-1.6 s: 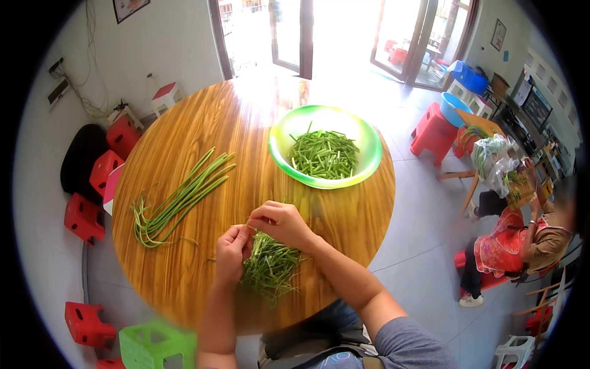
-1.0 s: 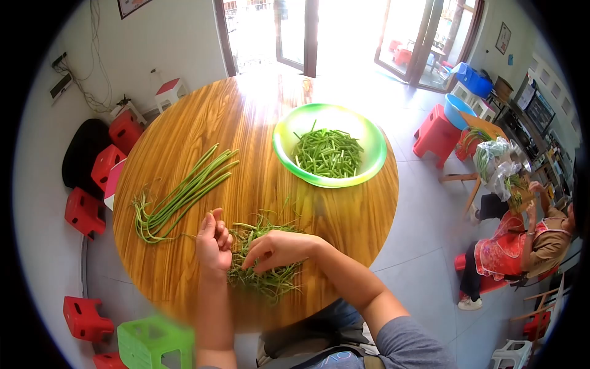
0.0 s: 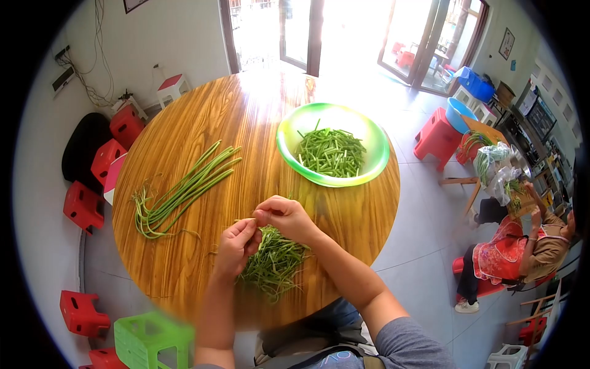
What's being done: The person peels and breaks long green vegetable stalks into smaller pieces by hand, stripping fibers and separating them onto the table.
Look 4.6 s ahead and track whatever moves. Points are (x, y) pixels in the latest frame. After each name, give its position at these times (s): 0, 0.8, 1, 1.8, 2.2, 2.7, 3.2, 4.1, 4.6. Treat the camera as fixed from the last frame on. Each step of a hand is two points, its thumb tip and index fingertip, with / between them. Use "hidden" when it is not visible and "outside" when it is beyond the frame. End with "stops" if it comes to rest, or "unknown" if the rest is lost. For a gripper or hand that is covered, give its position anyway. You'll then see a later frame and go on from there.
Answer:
long green vegetable stalk: hidden hidden hidden hidden hidden (192, 202) (223, 227) (221, 229) (250, 249)
left hand: (254, 221)/(263, 225) (253, 223)/(260, 222) (254, 225)/(261, 228) (259, 230)/(259, 229) (250, 221)/(246, 216) (205, 198)/(198, 196) (236, 216)/(237, 221) (233, 220)/(236, 223) (266, 234)/(269, 234)
right hand: (260, 213)/(259, 210) (259, 212)/(256, 211) (259, 213)/(257, 213) (291, 183)/(291, 172) (288, 182)/(299, 160) (276, 194)/(281, 172) (281, 187)/(278, 175) (276, 201)/(275, 198) (272, 200)/(274, 196)

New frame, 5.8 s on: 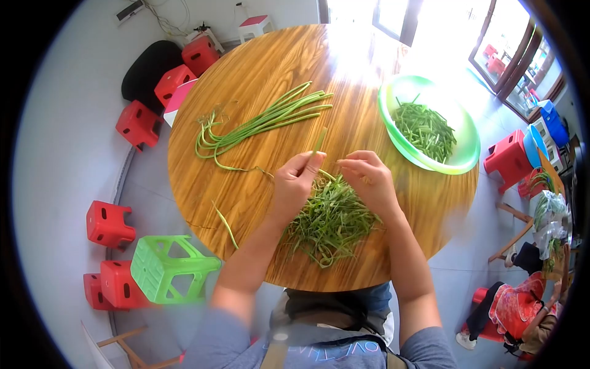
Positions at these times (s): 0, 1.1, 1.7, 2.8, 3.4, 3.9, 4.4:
long green vegetable stalk: (309, 164) (327, 184) (324, 182) (335, 177) (326, 179) (296, 178) (334, 167)
left hand: (319, 155)/(323, 156) (335, 175)/(343, 181) (331, 178)/(338, 185) (337, 178)/(344, 182) (319, 167)/(328, 168) (291, 147)/(303, 140) (329, 170)/(335, 173)
right hand: (347, 170)/(344, 160) (343, 173)/(342, 165) (343, 176)/(347, 170) (345, 171)/(343, 166) (339, 185)/(339, 178) (339, 226)/(329, 220) (347, 168)/(345, 165)

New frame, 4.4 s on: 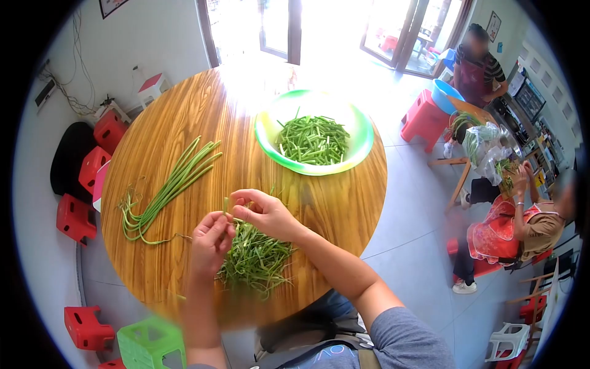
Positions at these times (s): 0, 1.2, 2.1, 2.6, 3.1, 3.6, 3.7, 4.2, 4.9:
long green vegetable stalk: (226, 214) (229, 231) (232, 221) (230, 232) (205, 222) (208, 226) (211, 225) (234, 225) (223, 233)
left hand: (223, 217)/(230, 218) (233, 223)/(242, 228) (231, 220)/(242, 218) (229, 219)/(238, 223) (194, 211)/(206, 213) (201, 211)/(216, 216) (206, 212)/(221, 216) (234, 224)/(245, 226) (232, 223)/(240, 229)
right hand: (234, 211)/(234, 208) (235, 219)/(230, 214) (259, 182)/(270, 154) (240, 216)/(240, 213) (245, 247)/(244, 243) (235, 233)/(231, 225) (236, 222)/(234, 218) (241, 202)/(236, 209) (230, 230)/(226, 223)

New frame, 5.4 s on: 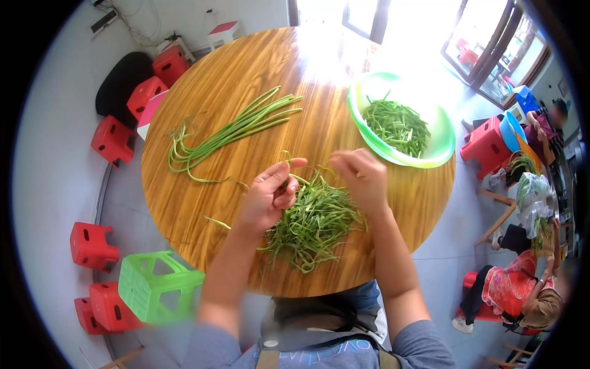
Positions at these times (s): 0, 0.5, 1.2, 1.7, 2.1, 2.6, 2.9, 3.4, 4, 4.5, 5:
long green vegetable stalk: (284, 173) (311, 187) (281, 179) (293, 180) (312, 187) (298, 187) (301, 181) (306, 174) (300, 185) (275, 170) (310, 181)
left hand: (288, 167)/(304, 165) (311, 184)/(321, 190) (276, 161)/(290, 157) (293, 168)/(299, 167) (313, 186)/(322, 192) (300, 178)/(308, 187) (294, 178)/(305, 185) (302, 175)/(316, 178) (294, 171)/(305, 172) (268, 156)/(284, 152) (307, 181)/(317, 188)
right hand: (341, 159)/(343, 155) (319, 175)/(320, 169) (312, 210)/(304, 202) (319, 176)/(315, 163) (326, 164)/(321, 164) (309, 185)/(310, 178) (315, 190)/(321, 184) (362, 142)/(350, 147) (310, 205)/(308, 198) (316, 226)/(309, 221) (317, 175)/(312, 170)

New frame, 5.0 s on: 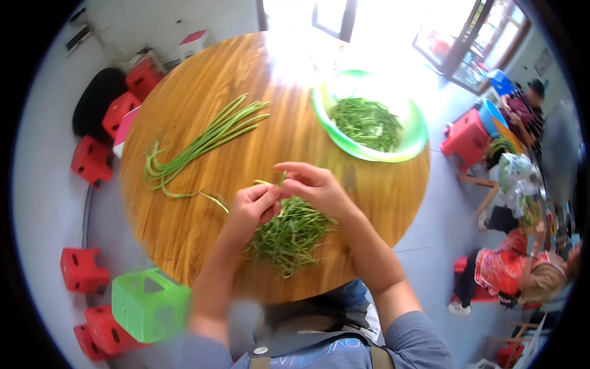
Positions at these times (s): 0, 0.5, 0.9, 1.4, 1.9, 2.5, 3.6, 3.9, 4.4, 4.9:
long green vegetable stalk: (277, 187) (279, 191) (266, 198) (270, 183) (278, 190) (243, 175) (276, 193) (266, 193) (255, 178) (282, 190)
left hand: (274, 188)/(286, 194) (278, 191)/(286, 197) (267, 183)/(274, 198) (265, 183)/(277, 184) (276, 190)/(283, 197) (241, 168)/(251, 167) (277, 193)/(284, 201) (269, 187)/(277, 195) (252, 174)/(267, 174) (283, 193)/(292, 193)
right hand: (284, 181)/(279, 176) (286, 181)/(284, 178) (279, 198)/(279, 191) (328, 153)/(336, 132) (287, 188)/(291, 185) (284, 222)/(280, 222) (288, 177)/(282, 174) (274, 197)/(271, 187) (310, 160)/(305, 163) (287, 180)/(287, 174)

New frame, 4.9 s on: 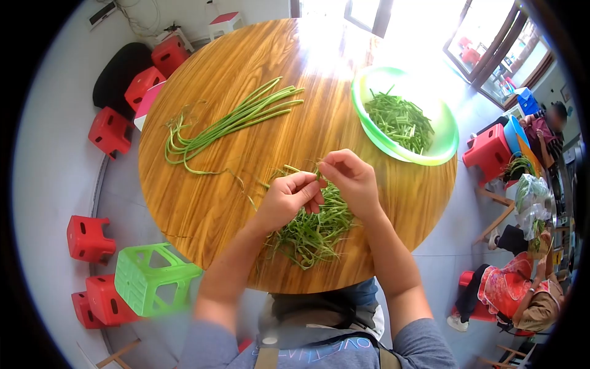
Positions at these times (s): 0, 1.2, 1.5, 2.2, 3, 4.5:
long green vegetable stalk: (317, 179) (306, 185) (274, 159) (314, 179) (305, 171) (280, 158)
left hand: (317, 182)/(325, 184) (302, 168)/(314, 179) (266, 150)/(280, 149) (316, 182)/(323, 189) (293, 168)/(305, 176) (273, 152)/(291, 155)
right hand: (324, 169)/(324, 163) (316, 181)/(318, 179) (309, 234)/(312, 229) (327, 162)/(319, 164) (315, 175)/(317, 168) (315, 208)/(308, 202)

